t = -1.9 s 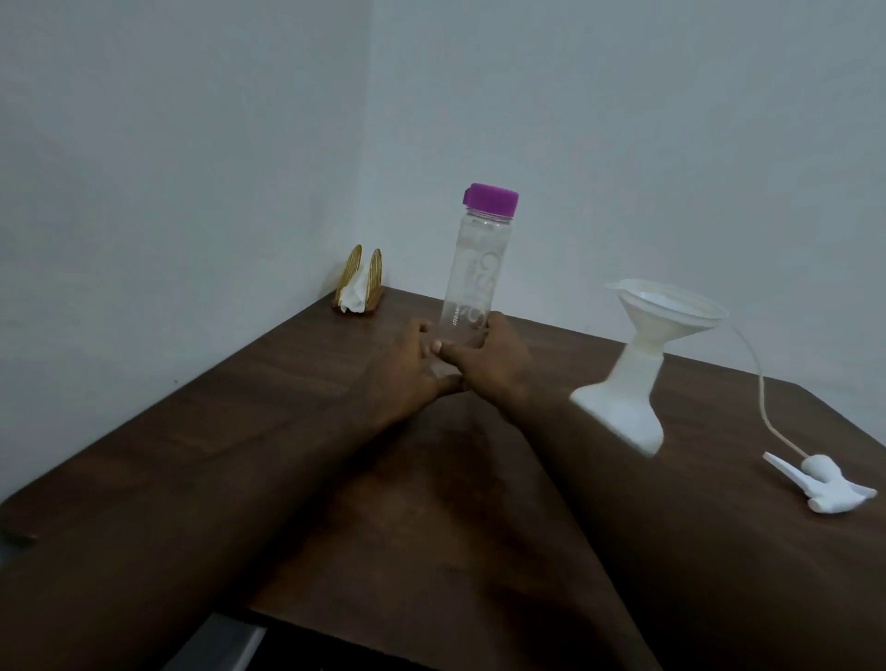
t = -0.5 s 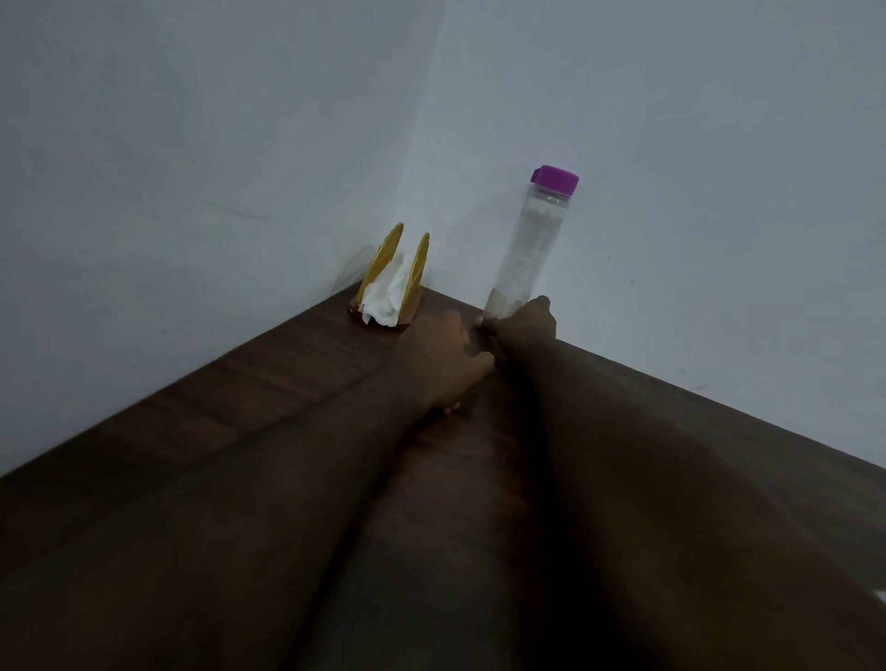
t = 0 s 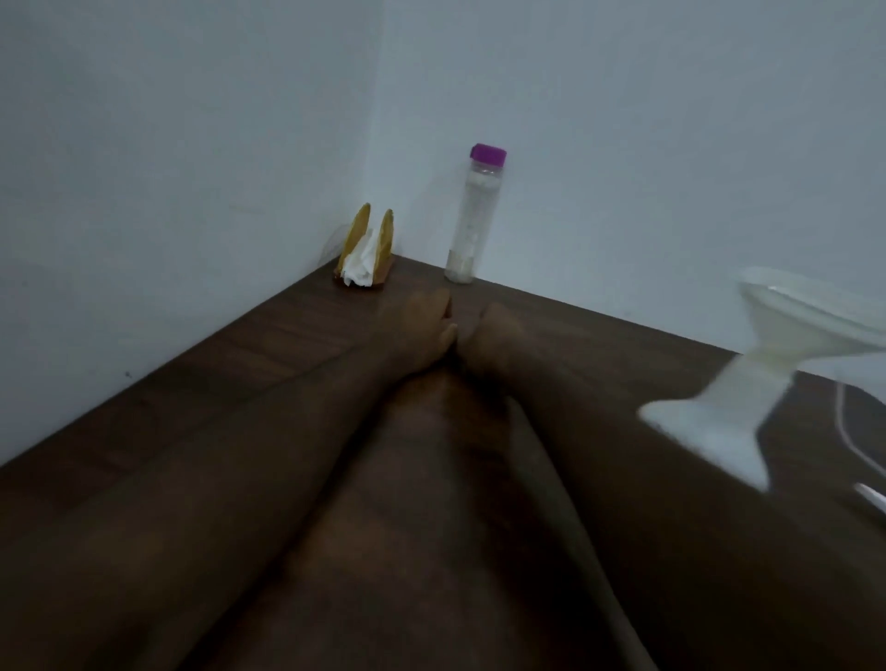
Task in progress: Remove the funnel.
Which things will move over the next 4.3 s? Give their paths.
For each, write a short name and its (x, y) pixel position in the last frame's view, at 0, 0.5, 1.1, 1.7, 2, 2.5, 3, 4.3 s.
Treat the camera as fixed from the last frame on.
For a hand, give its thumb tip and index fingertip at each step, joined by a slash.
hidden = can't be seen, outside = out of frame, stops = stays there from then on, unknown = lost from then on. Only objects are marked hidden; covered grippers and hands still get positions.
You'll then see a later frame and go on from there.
white plastic funnel: (814, 318) (814, 318) (803, 313) (793, 314) (776, 306) (793, 301) (801, 308) (834, 307)
translucent white spray bottle: (720, 422) (720, 422) (704, 464) (701, 472) (705, 474) (706, 478) (709, 483) (716, 488)
left hand: (456, 321)/(446, 309) (590, 399)/(575, 384) (782, 393)/(723, 342) (759, 398)/(714, 343) (760, 398)/(714, 340) (755, 403)/(716, 344) (757, 406)/(723, 354) (760, 410)/(724, 351)

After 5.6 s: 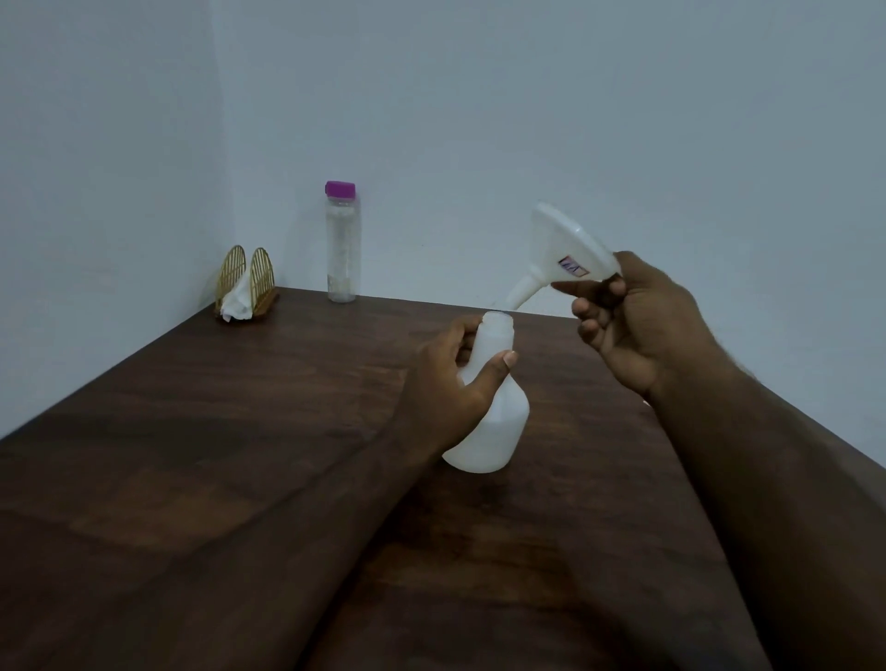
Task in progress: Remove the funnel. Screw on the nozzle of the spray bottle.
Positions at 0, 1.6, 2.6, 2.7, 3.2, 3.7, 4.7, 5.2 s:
white plastic funnel: (565, 253) (469, 251) hidden hidden hidden (366, 293) (384, 297) (384, 297)
translucent white spray bottle: (494, 415) (477, 369) stops
white trigger spray nozzle with tube: (665, 414) (665, 414) (665, 414) (665, 414) (665, 414) (665, 414) (665, 414) (684, 423)
left hand: (512, 352)/(489, 314) (373, 323)/(367, 314) (338, 365)/(342, 346) (339, 363)/(342, 342) (340, 364)/(344, 337) (328, 355)/(336, 333) (575, 329)/(559, 333) (641, 422)/(632, 400)
right hand: (597, 264)/(616, 287) (511, 214)/(525, 253) unknown

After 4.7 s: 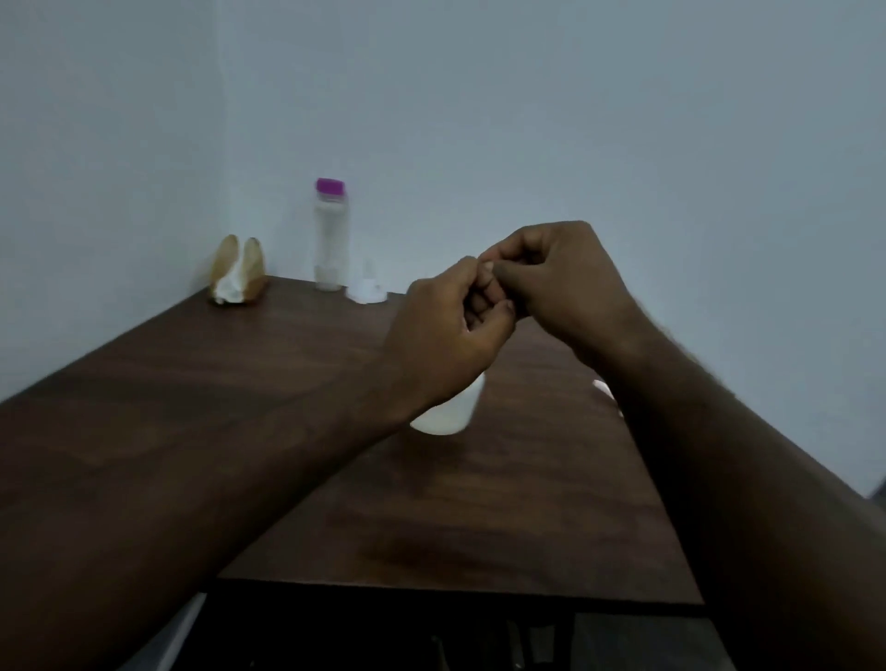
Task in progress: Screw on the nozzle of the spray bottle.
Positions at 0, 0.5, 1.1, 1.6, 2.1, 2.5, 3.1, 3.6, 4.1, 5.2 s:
translucent white spray bottle: (450, 410) (450, 410) (450, 410) (450, 410) (450, 410) (446, 376) stops
white trigger spray nozzle with tube: (605, 390) (625, 402) (554, 378) (541, 355) (580, 181) (556, 156) (517, 204) (519, 194) (508, 215) (454, 247)
left hand: (509, 304)/(496, 307) (580, 395)/(575, 377) (582, 388)/(567, 371) (554, 351)/(561, 355) (441, 239)/(448, 271) (466, 338)/(449, 295) (455, 314)/(448, 296) stops
right hand: (502, 270)/(485, 271) (617, 377)/(625, 384) (533, 352)/(541, 381) (570, 384)/(541, 348) (577, 210)/(570, 217) (555, 124)/(549, 158) (520, 180)/(512, 205) (527, 173)/(513, 196) (511, 192)/(498, 220) (449, 269)/(455, 280)

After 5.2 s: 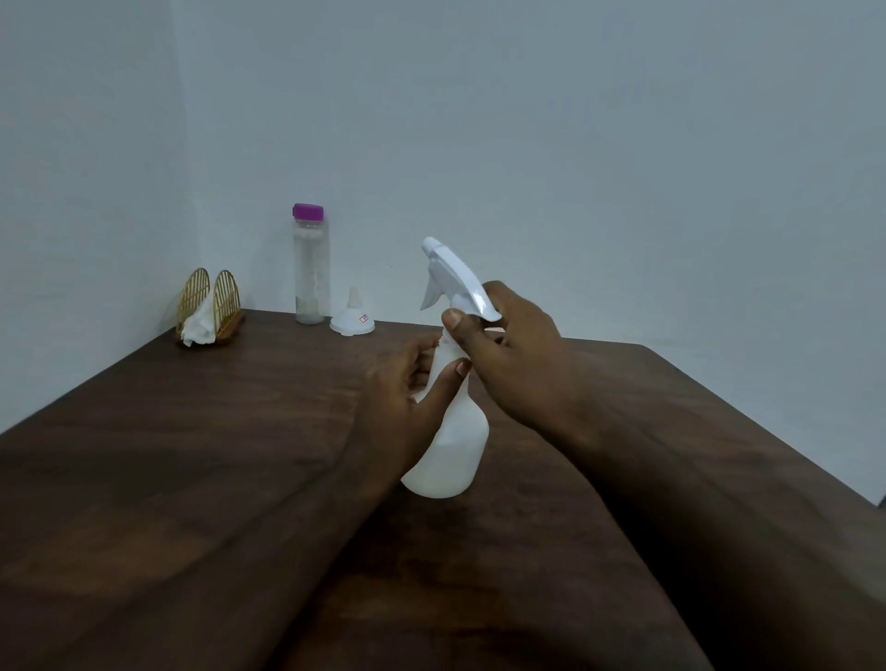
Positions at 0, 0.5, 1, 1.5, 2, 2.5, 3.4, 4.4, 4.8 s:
translucent white spray bottle: (453, 437) (452, 436) (450, 437) (447, 438) (442, 439) (444, 442) (440, 444) (439, 448) (435, 450)
white trigger spray nozzle with tube: (457, 281) (448, 292) (438, 293) stops
left hand: (464, 358)/(451, 334) (457, 363)/(440, 326) (469, 367)/(394, 305) stops
right hand: (452, 306)/(459, 317) (438, 322)/(452, 338) (452, 329)/(436, 331) (435, 330)/(440, 341) (436, 340)/(440, 329) (430, 342)/(449, 326) (433, 346)/(449, 334) (435, 346)/(444, 333) (427, 336)/(445, 332)

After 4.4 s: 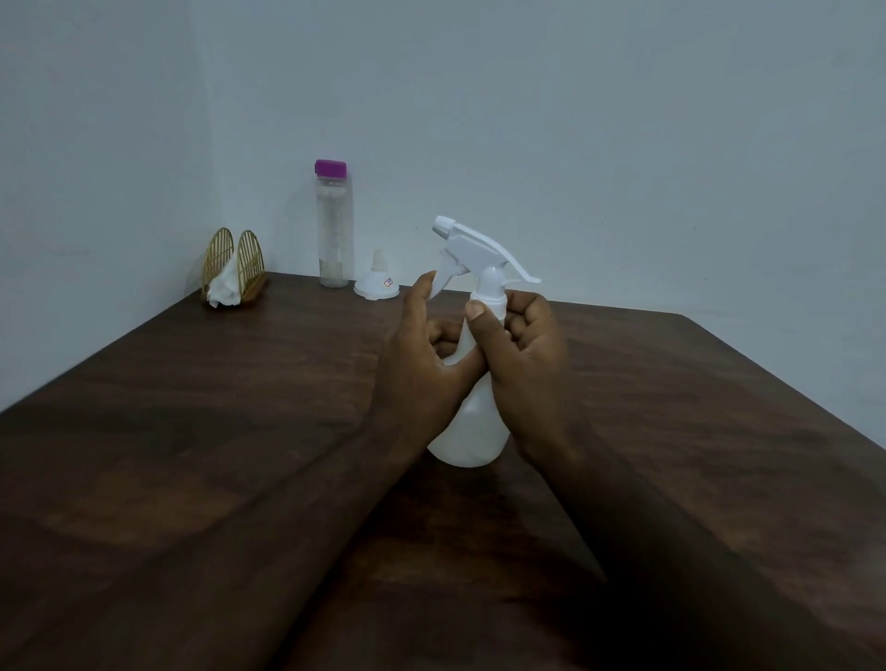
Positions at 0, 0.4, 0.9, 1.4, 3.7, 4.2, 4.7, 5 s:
translucent white spray bottle: (472, 414) (468, 415) (471, 396) (482, 406) (508, 481) (516, 541) (527, 623) outside
white trigger spray nozzle with tube: (476, 253) (472, 251) (469, 248) (478, 254) (528, 298) (559, 330) (603, 374) (699, 511)
left hand: (492, 329)/(430, 264) (485, 323)/(426, 260) (486, 365)/(487, 349) (511, 401)/(498, 350) (538, 489)/(497, 415) unknown
right hand: (470, 305)/(478, 294) (461, 295)/(479, 291) (464, 301)/(449, 295) (435, 319)/(451, 331) (455, 351)/(465, 378) unknown

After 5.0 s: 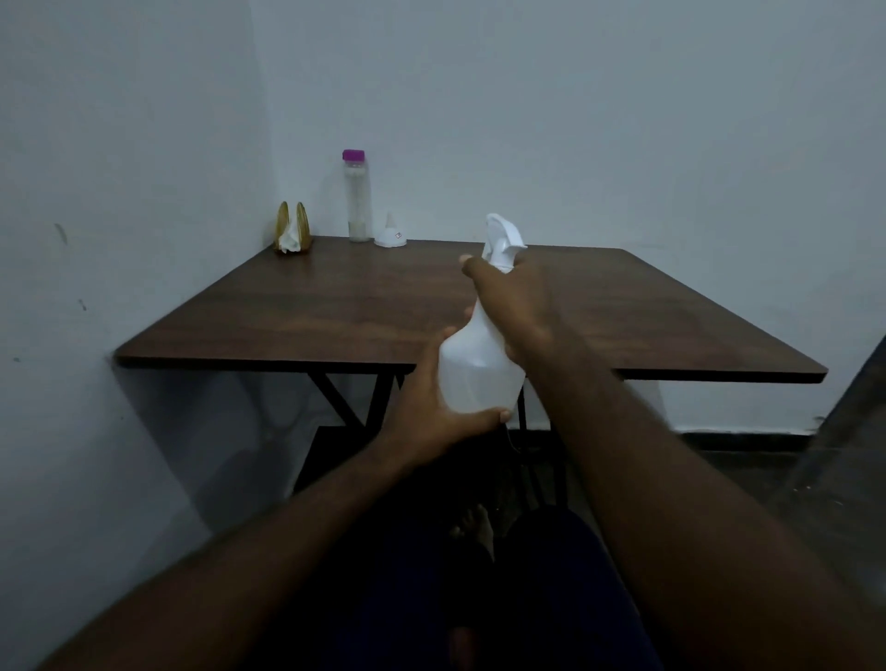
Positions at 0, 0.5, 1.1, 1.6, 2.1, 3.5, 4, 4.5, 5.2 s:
translucent white spray bottle: (479, 367) (504, 451) (528, 485) (530, 484) (528, 487) (544, 501) (545, 504) stops
white trigger spray nozzle with tube: (501, 241) (504, 321) (535, 353) (537, 348) (538, 351) (557, 360) (555, 361) (557, 367) (560, 370)
left hand: (511, 415)/(466, 330) (523, 509)/(474, 387) (535, 531)/(512, 421) (535, 534)/(513, 423) (538, 534)/(518, 426) (546, 551)/(528, 437) (545, 551)/(529, 438) (546, 556)/(529, 440) (544, 561)/(528, 445)
right hand: (464, 261)/(487, 263) (472, 363)/(481, 371) (506, 387)/(523, 395) (508, 386)/(516, 389) (507, 391)/(519, 390) (522, 403)/(532, 406) (522, 407)/(531, 409) (526, 410)/(540, 417) (527, 401)/(534, 407)

